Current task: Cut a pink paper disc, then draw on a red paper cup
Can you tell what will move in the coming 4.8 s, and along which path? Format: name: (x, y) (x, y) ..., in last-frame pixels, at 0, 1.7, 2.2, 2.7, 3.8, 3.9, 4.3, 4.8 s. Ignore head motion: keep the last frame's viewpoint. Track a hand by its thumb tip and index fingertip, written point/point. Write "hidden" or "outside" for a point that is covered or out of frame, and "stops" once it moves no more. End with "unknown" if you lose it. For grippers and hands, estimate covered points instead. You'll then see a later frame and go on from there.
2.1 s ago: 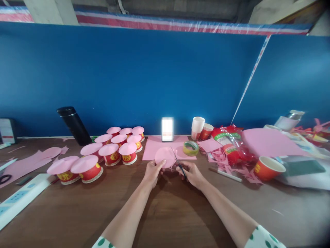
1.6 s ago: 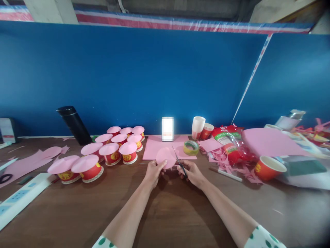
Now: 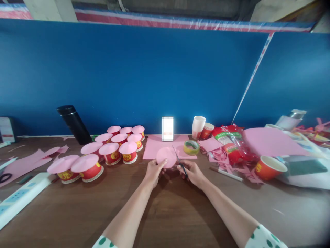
pink paper disc: (167, 157) (167, 165) (167, 165) hidden (164, 155) (163, 154) (162, 153) (164, 150)
black-handled scissors: (182, 165) (193, 161) (191, 161) (190, 160) (185, 159) (184, 159) stops
right hand: (178, 166)/(175, 164) (190, 156)/(189, 156) (187, 157)/(187, 158) (186, 157)/(185, 157) (181, 160)/(182, 159) (180, 161)/(182, 161) (179, 162)/(180, 163) (179, 162)/(180, 163)

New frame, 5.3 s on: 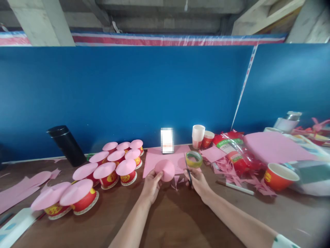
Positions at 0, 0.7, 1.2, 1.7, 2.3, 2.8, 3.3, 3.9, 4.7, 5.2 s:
black-handled scissors: (189, 173) (186, 176) (185, 178) stops
right hand: (184, 171)/(184, 171) (183, 178)/(182, 175) (182, 182)/(179, 177) (183, 182)/(179, 179) (183, 182)/(179, 181) (183, 182)/(180, 181) (183, 182)/(178, 179) stops

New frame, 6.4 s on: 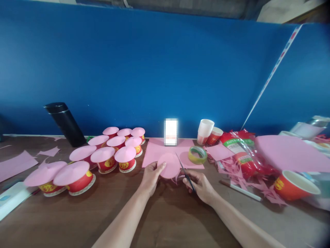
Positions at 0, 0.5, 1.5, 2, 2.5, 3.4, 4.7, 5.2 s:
right hand: (184, 179)/(179, 174) (184, 179)/(179, 174) (184, 179)/(180, 175) (184, 178)/(180, 177) (183, 179)/(181, 179) (183, 180)/(181, 180) (183, 181)/(180, 180) (185, 179)/(181, 173)

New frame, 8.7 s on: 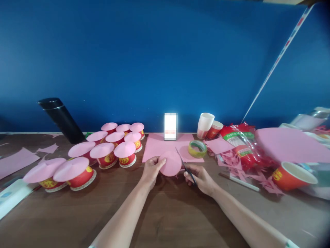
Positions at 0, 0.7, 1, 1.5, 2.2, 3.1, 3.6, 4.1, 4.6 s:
pink paper disc: (170, 163) (168, 161) (163, 154) (162, 154) (162, 154) (161, 153) (157, 151) stops
black-handled scissors: (186, 168) (187, 166) (187, 168) (186, 167) (184, 169) (191, 158) (185, 164) (187, 186) (187, 187)
left hand: (166, 159)/(167, 159) (164, 157)/(164, 158) (162, 157)/(160, 153) (160, 155)/(161, 155) (163, 156)/(161, 154) (160, 155)/(159, 155) (156, 154)/(153, 155) stops
right hand: (185, 173)/(179, 168) (184, 170)/(180, 167) (184, 171)/(181, 167) (184, 171)/(181, 167) (182, 176)/(181, 173) (190, 167)/(195, 161) (193, 170)/(190, 163) (199, 202)/(197, 191) (185, 161)/(186, 163)

